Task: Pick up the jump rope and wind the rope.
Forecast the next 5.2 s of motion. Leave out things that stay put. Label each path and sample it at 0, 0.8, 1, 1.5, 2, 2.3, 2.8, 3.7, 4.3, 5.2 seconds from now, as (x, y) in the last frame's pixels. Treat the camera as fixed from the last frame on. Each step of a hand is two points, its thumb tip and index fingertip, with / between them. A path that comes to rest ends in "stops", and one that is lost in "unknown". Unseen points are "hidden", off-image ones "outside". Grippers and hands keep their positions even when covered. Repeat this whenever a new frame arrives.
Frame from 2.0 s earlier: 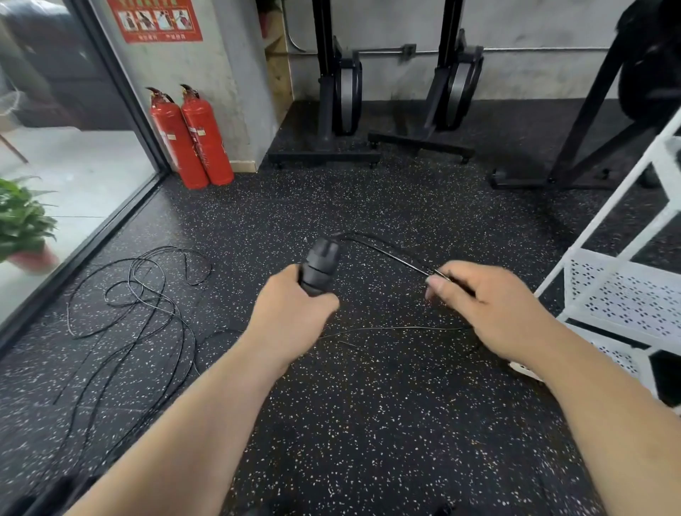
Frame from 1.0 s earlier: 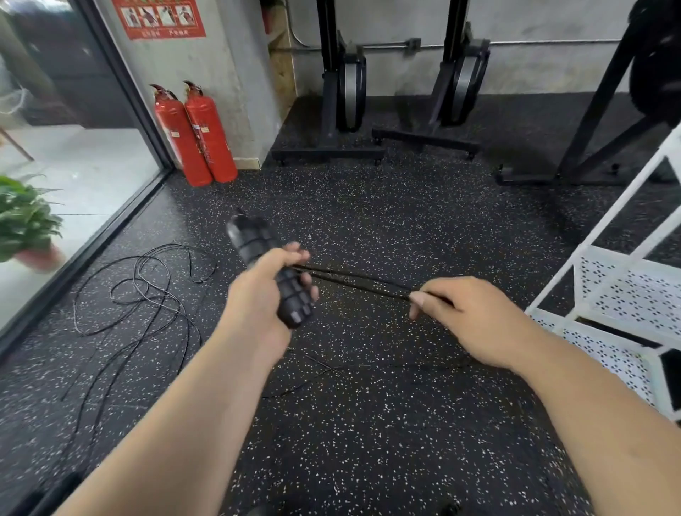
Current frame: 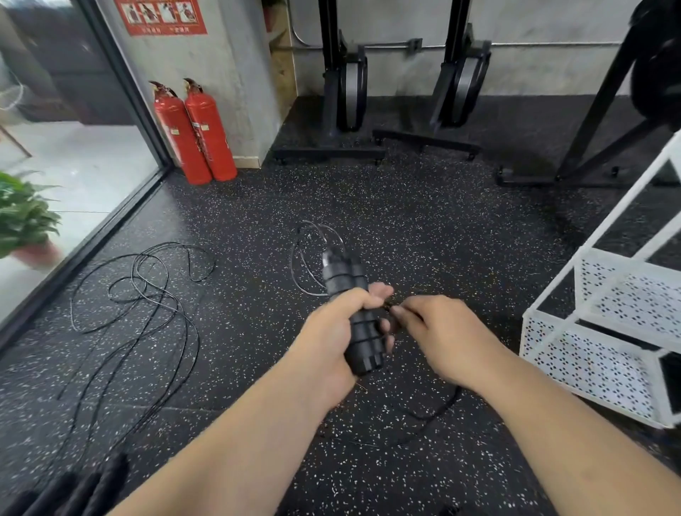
black jump rope with foam handles: (354, 314) (379, 330) (371, 321) (329, 295) (341, 296) (305, 283) (372, 325) (347, 303) (386, 334) (359, 302)
left hand: (384, 308)/(391, 292) (406, 323)/(410, 299) (396, 312)/(401, 292) (359, 286)/(358, 263) (367, 288)/(362, 267) (332, 273)/(325, 255) (395, 314)/(393, 290) (372, 296)/(372, 275) (409, 327)/(411, 298) (351, 315)/(346, 287)
right hand: (396, 305)/(401, 331) (402, 303)/(410, 326) (401, 300)/(405, 320) (414, 280)/(412, 300) (408, 297)/(414, 317) (427, 273)/(425, 294) (400, 303)/(407, 323) (403, 298)/(408, 318) (404, 303)/(409, 321) (419, 312)/(428, 286)

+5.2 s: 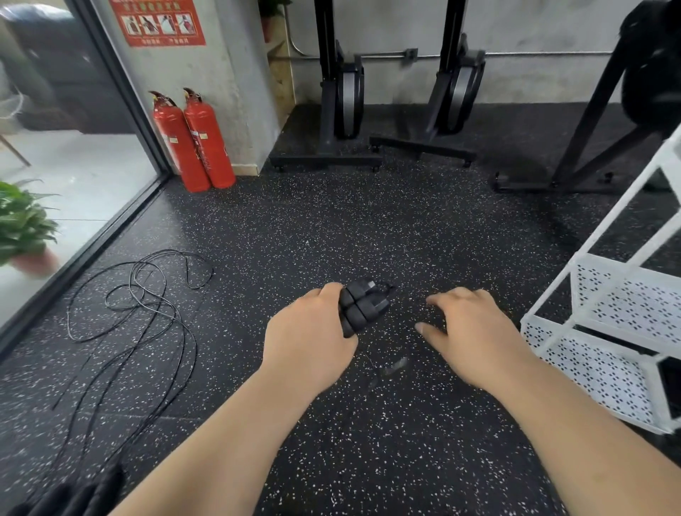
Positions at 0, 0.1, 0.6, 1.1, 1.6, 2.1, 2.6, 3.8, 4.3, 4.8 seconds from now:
black jump rope with foam handles: (356, 309) (355, 308) (361, 310) (359, 305) (358, 315) (347, 322) (346, 316) (376, 323) (384, 330) (381, 335)
left hand: (348, 322)/(344, 294) (346, 319)/(342, 282) (355, 322)/(355, 280) (392, 323)/(368, 315) (391, 287)/(380, 306) (368, 283)/(371, 297) (352, 283)/(366, 294) (383, 352)/(369, 280) (379, 353)/(362, 317) (373, 346)/(358, 325)
right hand: (416, 318)/(425, 292) (418, 307)/(422, 304) (404, 291)/(393, 260) (419, 278)/(404, 274) (405, 275)/(391, 259) (366, 315)/(353, 299) (369, 309)/(361, 300) (389, 311)/(391, 329) (393, 281)/(392, 328) (379, 292)/(387, 334)

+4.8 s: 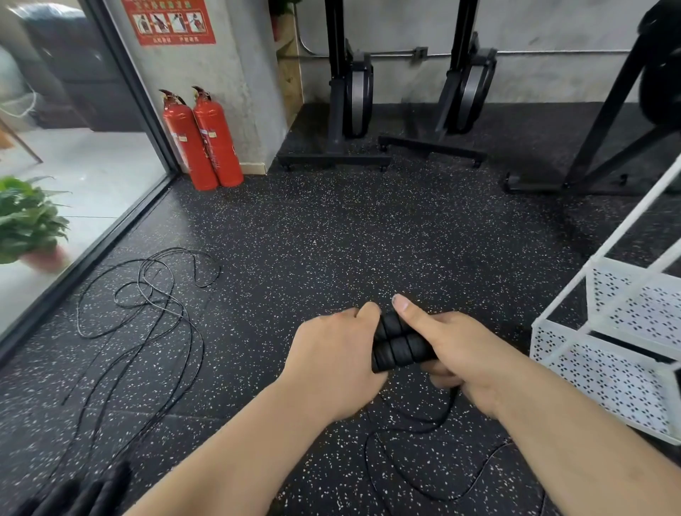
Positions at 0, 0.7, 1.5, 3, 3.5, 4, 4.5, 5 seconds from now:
black jump rope with foam handles: (394, 340) (339, 294) (415, 374) (348, 322) (387, 359) (423, 393) (395, 305) (341, 287)
left hand: (385, 351)/(370, 329) (336, 315)/(321, 302) (397, 377)/(405, 339) (347, 336)/(326, 327) (375, 369)/(362, 344) (408, 394)/(402, 371) (434, 333)/(405, 314) (363, 304)/(343, 298)
right hand: (393, 295)/(400, 339) (395, 320)/(391, 306) (410, 332)/(422, 330) (388, 344)/(400, 356) (386, 347)/(399, 348) (419, 366)/(427, 353) (417, 289)/(408, 310) (394, 324)/(396, 345)

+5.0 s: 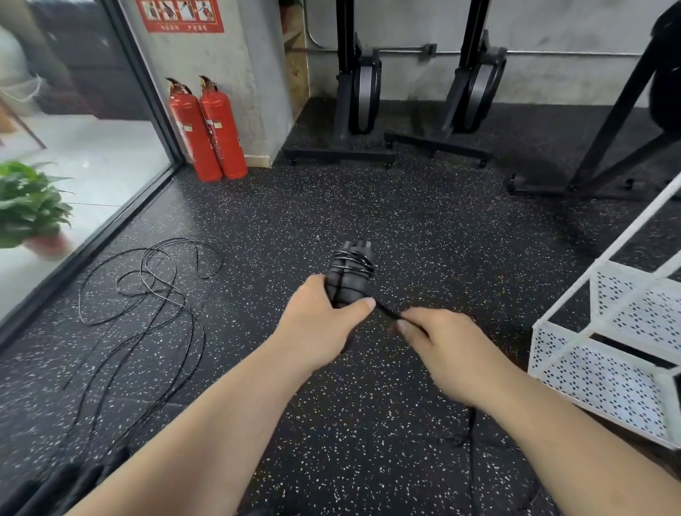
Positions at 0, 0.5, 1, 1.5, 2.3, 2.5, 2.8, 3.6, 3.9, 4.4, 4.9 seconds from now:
black jump rope with foam handles: (348, 281) (374, 328) (420, 377) (417, 300) (379, 327) (391, 358) (418, 391) (421, 300) (389, 291) (375, 330) (415, 392)
left hand: (370, 298)/(350, 291) (373, 357)/(359, 327) (407, 403)/(409, 354) (429, 350)/(414, 300) (369, 351)/(357, 322) (384, 377)/(379, 350) (402, 410)/(393, 381) (436, 346)/(404, 289) (402, 326)/(367, 281) (369, 356)/(357, 312) (391, 407)/(404, 363)
right hand: (400, 319)/(402, 340) (407, 317)/(413, 322) (416, 336)/(424, 334) (436, 295)/(447, 327) (390, 345)/(399, 338) (396, 360)/(409, 341) (414, 379)/(429, 358) (438, 300)/(443, 329) (408, 313)/(411, 340) (395, 342)/(399, 340) (411, 373)/(421, 355)

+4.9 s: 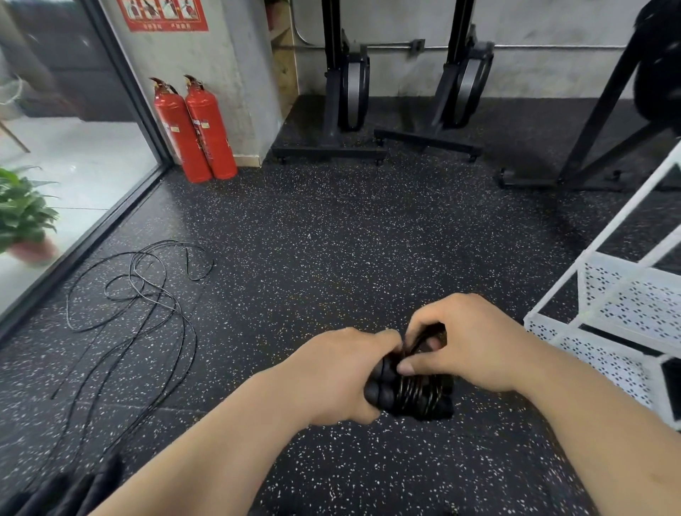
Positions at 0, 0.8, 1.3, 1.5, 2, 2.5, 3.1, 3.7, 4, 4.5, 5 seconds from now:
black jump rope with foam handles: (402, 389) (389, 291) (360, 301) (364, 313) (403, 390) (442, 368) (382, 287) (377, 307) (375, 316) (380, 325) (407, 349)
left hand: (379, 405)/(391, 360) (407, 330)/(381, 269) (376, 336)/(355, 315) (366, 345)/(350, 329) (372, 396)/(397, 372) (399, 414)/(438, 283) (397, 321)/(370, 269) (395, 336)/(374, 313) (383, 331)/(367, 329) (395, 357)/(387, 332) (413, 384)/(409, 277)
right hand: (397, 371)/(408, 353) (412, 310)/(417, 331) (393, 334)/(390, 336) (396, 346)/(397, 345) (403, 373)/(416, 354) (430, 330)/(433, 335) (398, 331)/(401, 346) (391, 336)/(401, 336) (387, 333)/(409, 345) (396, 344)/(406, 336) (394, 331)/(399, 297)

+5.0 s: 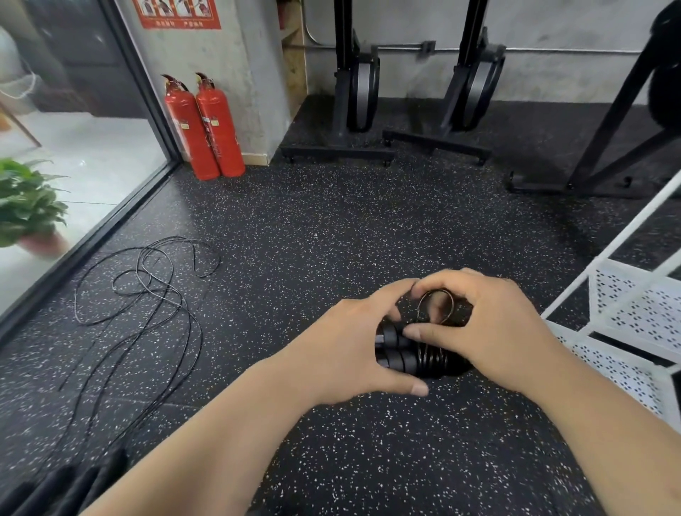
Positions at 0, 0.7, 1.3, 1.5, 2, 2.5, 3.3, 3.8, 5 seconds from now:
black jump rope with foam handles: (420, 352) (421, 284) (371, 294) (381, 300) (388, 317) (405, 309) (400, 314) (382, 299) (436, 319)
left hand: (426, 388)/(423, 279) (411, 288)/(424, 278) (352, 250)/(388, 274) (367, 257)/(398, 280) (385, 268)/(407, 288) (401, 273)/(412, 277) (402, 270)/(411, 283) (355, 250)/(393, 271) (460, 330)/(439, 317)
right hand: (407, 334)/(413, 300) (415, 276)/(429, 245) (367, 324)/(373, 281) (380, 308)/(384, 274) (402, 301)/(401, 281) (430, 292)/(428, 279) (437, 263)/(430, 249) (422, 289)/(411, 271) (464, 276)/(461, 267)

